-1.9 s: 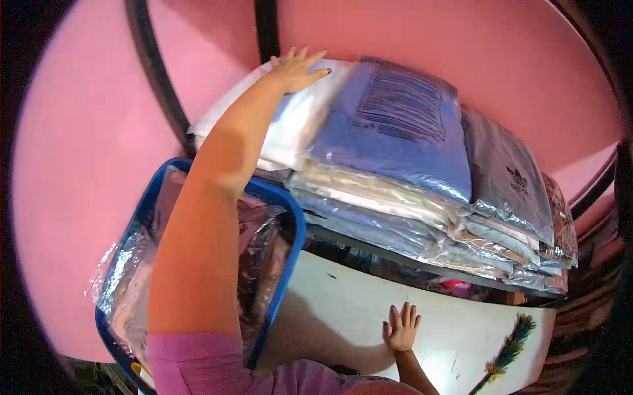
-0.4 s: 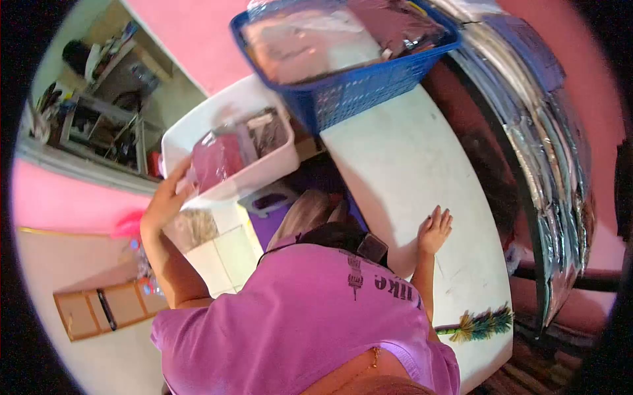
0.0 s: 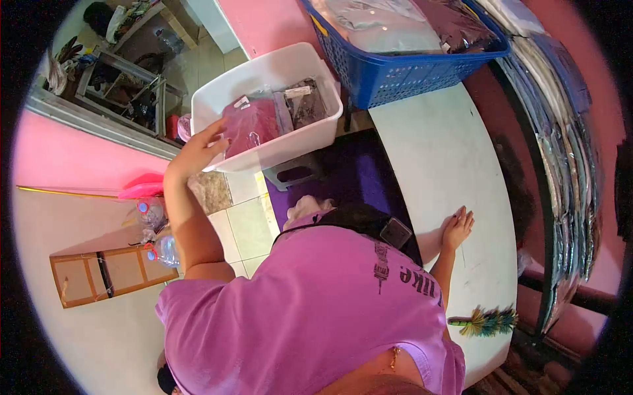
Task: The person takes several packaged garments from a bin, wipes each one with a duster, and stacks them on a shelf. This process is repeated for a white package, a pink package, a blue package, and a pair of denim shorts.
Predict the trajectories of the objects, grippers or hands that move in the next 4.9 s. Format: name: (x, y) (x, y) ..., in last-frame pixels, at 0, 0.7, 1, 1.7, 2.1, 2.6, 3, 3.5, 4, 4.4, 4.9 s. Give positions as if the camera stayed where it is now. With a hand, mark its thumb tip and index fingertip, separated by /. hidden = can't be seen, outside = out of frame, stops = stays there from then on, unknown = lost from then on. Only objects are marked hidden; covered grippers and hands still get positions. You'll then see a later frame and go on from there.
pink garment in clear plastic bag: (249, 126) (254, 135) (256, 139) (257, 141) (254, 133) (211, 73) (289, 52) (486, 173) (448, 196) stops
green and yellow duster: (487, 322) (487, 322) (487, 322) (487, 322) (487, 322) (487, 322) (486, 322) (487, 320) (484, 313) (484, 240) (469, 197)
left hand: (226, 142)/(226, 118) (234, 132)/(235, 132) (235, 141)/(231, 143) (230, 125)/(235, 132) (234, 115)/(237, 116) (198, 78)/(186, 69) (198, 33)/(178, 22) (494, 154)/(492, 144) (412, 155)/(405, 155) (412, 143)/(413, 138) (388, 126)/(392, 121)
right hand: (455, 217)/(464, 207) (404, 206)/(429, 202) (403, 209)/(430, 203) (400, 213)/(429, 202) (397, 212)/(428, 201) (412, 223)/(432, 214) (461, 315)/(471, 324) (461, 319)/(469, 325) (462, 324)/(463, 320) (456, 278)/(465, 273) (447, 254)/(457, 247)

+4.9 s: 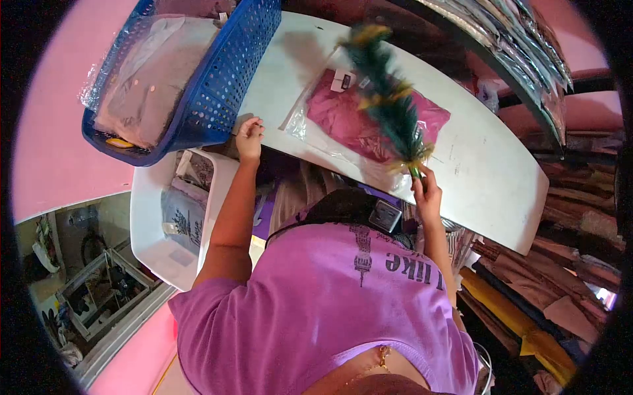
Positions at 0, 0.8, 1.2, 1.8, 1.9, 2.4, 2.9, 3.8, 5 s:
pink garment in clear plastic bag: (356, 118) (356, 118) (356, 118) (356, 118) (356, 118) (356, 118) (356, 118) (356, 118) (378, 117)
green and yellow duster: (388, 104) (402, 94) (462, 134) (387, 133) (367, 163) (393, 142) (376, 130) (430, 113) (481, 155)
left hand: (259, 125)/(259, 118) (317, 132)/(314, 104) unknown
right hand: (411, 183)/(414, 168) (417, 151)/(421, 140) (451, 193)/(455, 188) (421, 207)/(427, 197) (409, 219)/(413, 208) (424, 218)/(431, 206) (421, 193)/(427, 181) (418, 172)/(426, 161) (436, 111)/(438, 114)

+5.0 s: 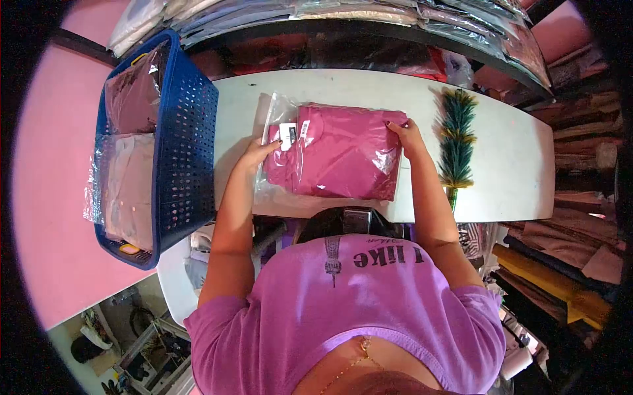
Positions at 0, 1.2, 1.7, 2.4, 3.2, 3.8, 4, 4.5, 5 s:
pink garment in clear plastic bag: (334, 151) (330, 141) (330, 141) (330, 141) (330, 141) (330, 141) (330, 141) (328, 137) (314, 134)
green and yellow duster: (455, 146) (421, 123) (327, 160) (323, 110) (397, 114) (358, 163) (432, 146) (449, 133) (449, 133)
left hand: (280, 142)/(280, 139) (270, 183)/(270, 180) (250, 184)/(240, 168) (249, 184)/(239, 169) (286, 167)/(276, 142) (286, 166)/(277, 142) (286, 167)/(277, 142) (291, 201)/(303, 195) (255, 186)/(251, 170)
right hand: (389, 121)/(396, 120) (402, 189)/(401, 186) (346, 219)/(348, 212) (327, 175)/(333, 173) (416, 158)/(418, 154) (405, 211)/(403, 199) (427, 200)/(430, 190) (398, 169)/(394, 148) (354, 175)/(355, 157)

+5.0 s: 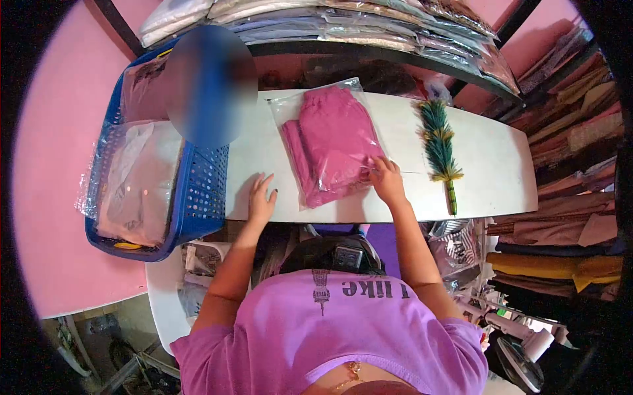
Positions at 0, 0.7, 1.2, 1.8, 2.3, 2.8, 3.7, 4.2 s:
pink garment in clear plastic bag: (329, 143) (334, 150) (335, 152) (349, 69) (240, 4) outside outside outside
left hand: (273, 191)/(270, 174) (287, 163)/(275, 164) (312, 160)/(294, 154) (307, 102)/(277, 53) (166, 21)/outside outside (187, 14)/outside (215, 32)/(227, 9)
right hand: (370, 176)/(370, 159) (382, 165)/(384, 161) (367, 146)/(368, 141) (394, 94)/(399, 77) outside outside (257, 33)/(245, 25) (375, 174)/(381, 160)

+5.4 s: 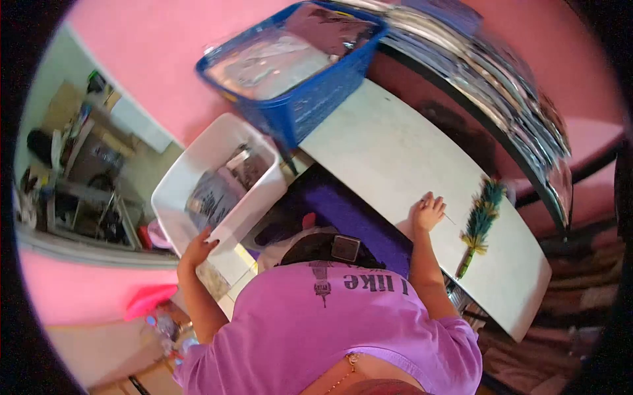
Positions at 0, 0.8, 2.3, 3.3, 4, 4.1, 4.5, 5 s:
light blue crown-print garment in plastic bag: (211, 200) (197, 209) (214, 211) (395, 149) (413, 166) (414, 165) (414, 167) (412, 170)
left hand: (218, 243)/(209, 228) (190, 220)/(187, 208) (207, 205)/(213, 198) (381, 127)/(386, 105) (346, 44)/(353, 40) (351, 50)/(358, 48) (345, 59)/(347, 56) (354, 33)/(364, 30)
right hand: (422, 203)/(432, 194) (374, 257)/(383, 247) (353, 305)/(354, 301) (460, 230)/(464, 221) (417, 198)/(431, 191) (417, 197)/(432, 190) (418, 197)/(431, 189) (435, 205)/(448, 200)

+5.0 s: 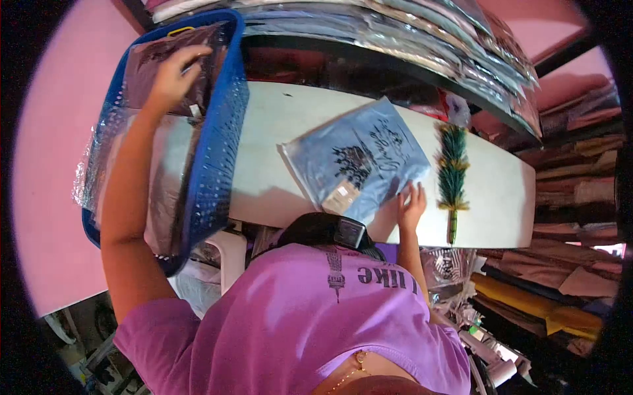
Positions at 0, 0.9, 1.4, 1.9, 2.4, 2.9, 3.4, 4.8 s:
green and yellow duster: (452, 178) (352, 183) (357, 166) (321, 200) (353, 153) (396, 150) (423, 169) (457, 192)
left hand: (198, 66)/(208, 51) (328, 228)/(327, 230) (252, 204)/(251, 198) (271, 187)/(261, 170) (269, 187)/(260, 170) (270, 186)/(262, 171) (270, 186)/(261, 171) (317, 150)/(313, 146)
right hand: (400, 196)/(412, 183) (409, 230)/(409, 215) (405, 217)/(405, 205) (382, 223)/(384, 214) (380, 206)/(385, 203) (398, 203)/(402, 206) (415, 225)/(417, 227) (448, 233)/(448, 237)

